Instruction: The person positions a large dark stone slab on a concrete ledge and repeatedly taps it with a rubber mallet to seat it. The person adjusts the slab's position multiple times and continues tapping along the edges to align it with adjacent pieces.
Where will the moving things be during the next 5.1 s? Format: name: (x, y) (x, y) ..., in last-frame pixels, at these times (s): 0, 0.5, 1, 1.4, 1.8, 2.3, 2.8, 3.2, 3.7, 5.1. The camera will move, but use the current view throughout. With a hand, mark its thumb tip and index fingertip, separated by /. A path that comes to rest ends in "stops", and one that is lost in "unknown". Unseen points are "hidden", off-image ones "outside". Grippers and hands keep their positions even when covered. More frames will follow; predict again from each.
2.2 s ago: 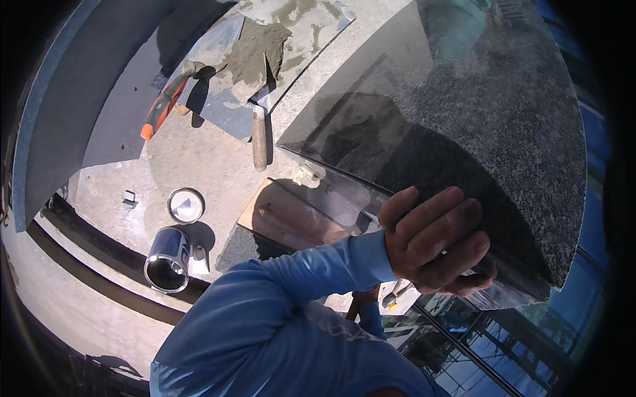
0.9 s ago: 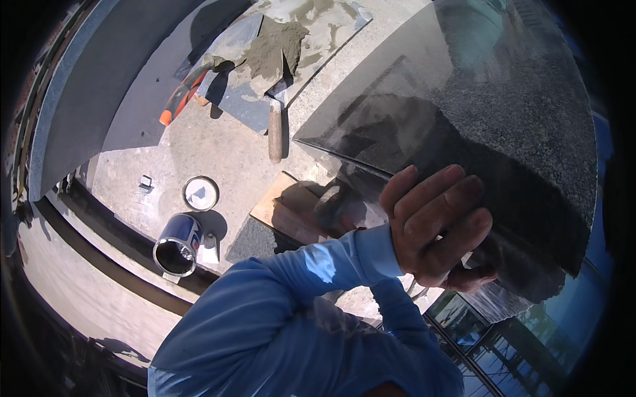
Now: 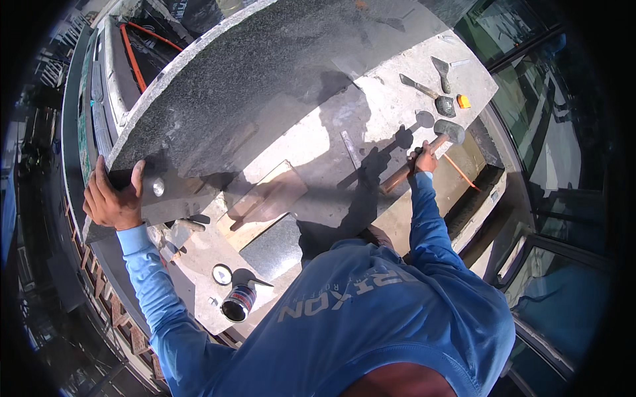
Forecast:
rubber mallet with wooden handle: (429, 152) (336, 117) (318, 116) (398, 136) (368, 107) (348, 106) (334, 110) (344, 131) (339, 156) (301, 166)
large dark stone slab: (263, 99) (258, 90) (268, 83) (253, 89) (263, 80) (271, 70) (274, 65) (261, 74) (241, 96) (218, 133)
left hand: (135, 159)/(97, 158) (126, 167)/(91, 167) (135, 168)/(100, 147) (138, 171)/(101, 149) (139, 169)/(103, 149) (138, 170)/(100, 149) (142, 167)/(111, 151) (133, 169)/(105, 148) (132, 169)/(112, 144) (139, 167)/(108, 132)
right hand: (421, 142)/(418, 147) (326, 116)/(324, 117) (316, 113)/(315, 115) (380, 117)/(379, 119) (357, 104)/(356, 105) (337, 104)/(335, 106) (317, 110)/(319, 111) (339, 121)/(338, 124) (325, 136)/(322, 139) (319, 158)/(297, 163)

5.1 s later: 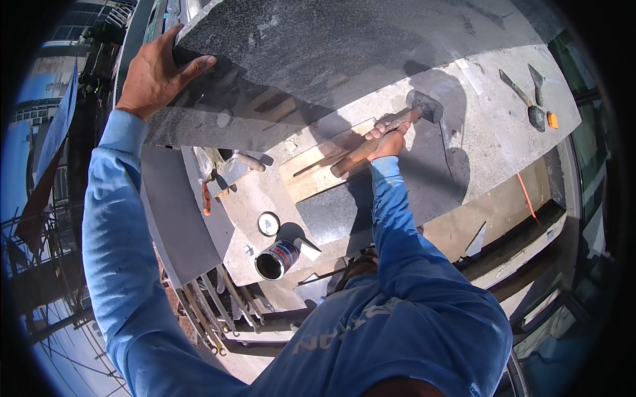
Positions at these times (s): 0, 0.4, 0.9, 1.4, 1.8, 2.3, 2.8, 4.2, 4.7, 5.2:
rubber mallet with wooden handle: (391, 129) (360, 127) (363, 123) (361, 123) (340, 127) (329, 126) (321, 123) (364, 154) (354, 132) (351, 129)
large dark stone slab: (318, 55) (314, 56) (317, 55) (316, 62) (327, 63) (332, 50) (311, 50) (239, 100) (214, 100) (213, 102)
left hand: (212, 66)/(182, 29) (217, 64)/(187, 25) (211, 58)/(193, 5) (216, 55)/(193, 4) (216, 56)/(196, 2) (222, 54)/(191, 17) (222, 47)/(201, 11) (177, 125)/(186, 113) (206, 126)/(203, 121) (205, 129)/(201, 121)
right hand: (412, 127)/(388, 124) (379, 120)/(356, 122) (385, 118)/(362, 120) (378, 115)/(355, 114) (365, 124)/(339, 122) (357, 127)/(332, 119) (357, 118)/(328, 118) (363, 166)/(365, 149) (355, 139)/(360, 122) (342, 131)/(350, 114)

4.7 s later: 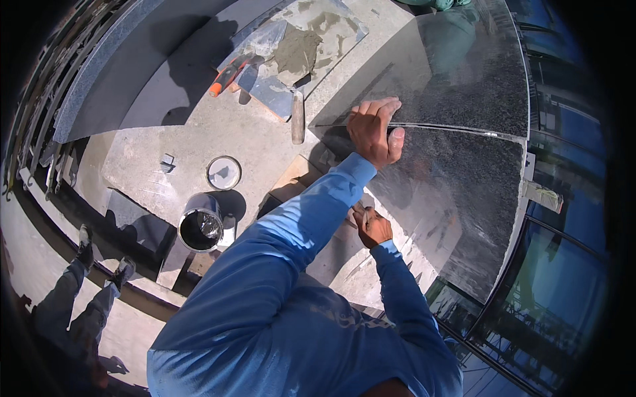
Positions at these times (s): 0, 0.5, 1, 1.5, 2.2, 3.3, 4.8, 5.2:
rubber mallet with wooden handle: (358, 213) (360, 211) (378, 221) (402, 227) (380, 265) (390, 261) (398, 249) (396, 252)
large dark stone slab: (452, 189) (450, 183) (463, 204) (471, 223) (467, 288) (462, 280) (460, 275) (461, 275)
left hand: (404, 129)/(398, 106) (402, 129)/(398, 103) (429, 113)/(426, 95) (453, 118)/(441, 96) (492, 287)/(505, 286) (485, 280)/(495, 269) stops
right hand: (355, 219)/(367, 215) (358, 206)/(369, 203) (374, 227)/(390, 223) (403, 231)/(414, 228) (369, 271)/(365, 270) (391, 261)/(396, 253) (396, 252)/(399, 243) (400, 250)/(403, 243)

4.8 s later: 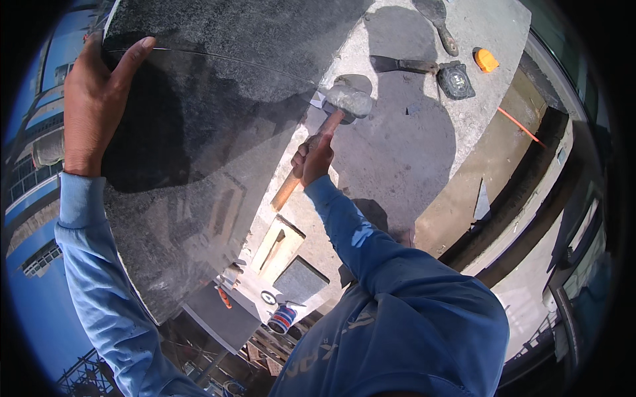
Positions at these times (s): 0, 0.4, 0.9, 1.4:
rubber mallet with wooden handle: (323, 136) (324, 144) (313, 132) (302, 130)
left hand: (149, 43)/(117, 49) (149, 39)/(118, 45) (155, 36)/(120, 46) (163, 31)/(125, 36)
right hand: (331, 134)/(306, 148) (320, 135)/(298, 149) (323, 126)/(305, 141) (313, 127)/(297, 141)

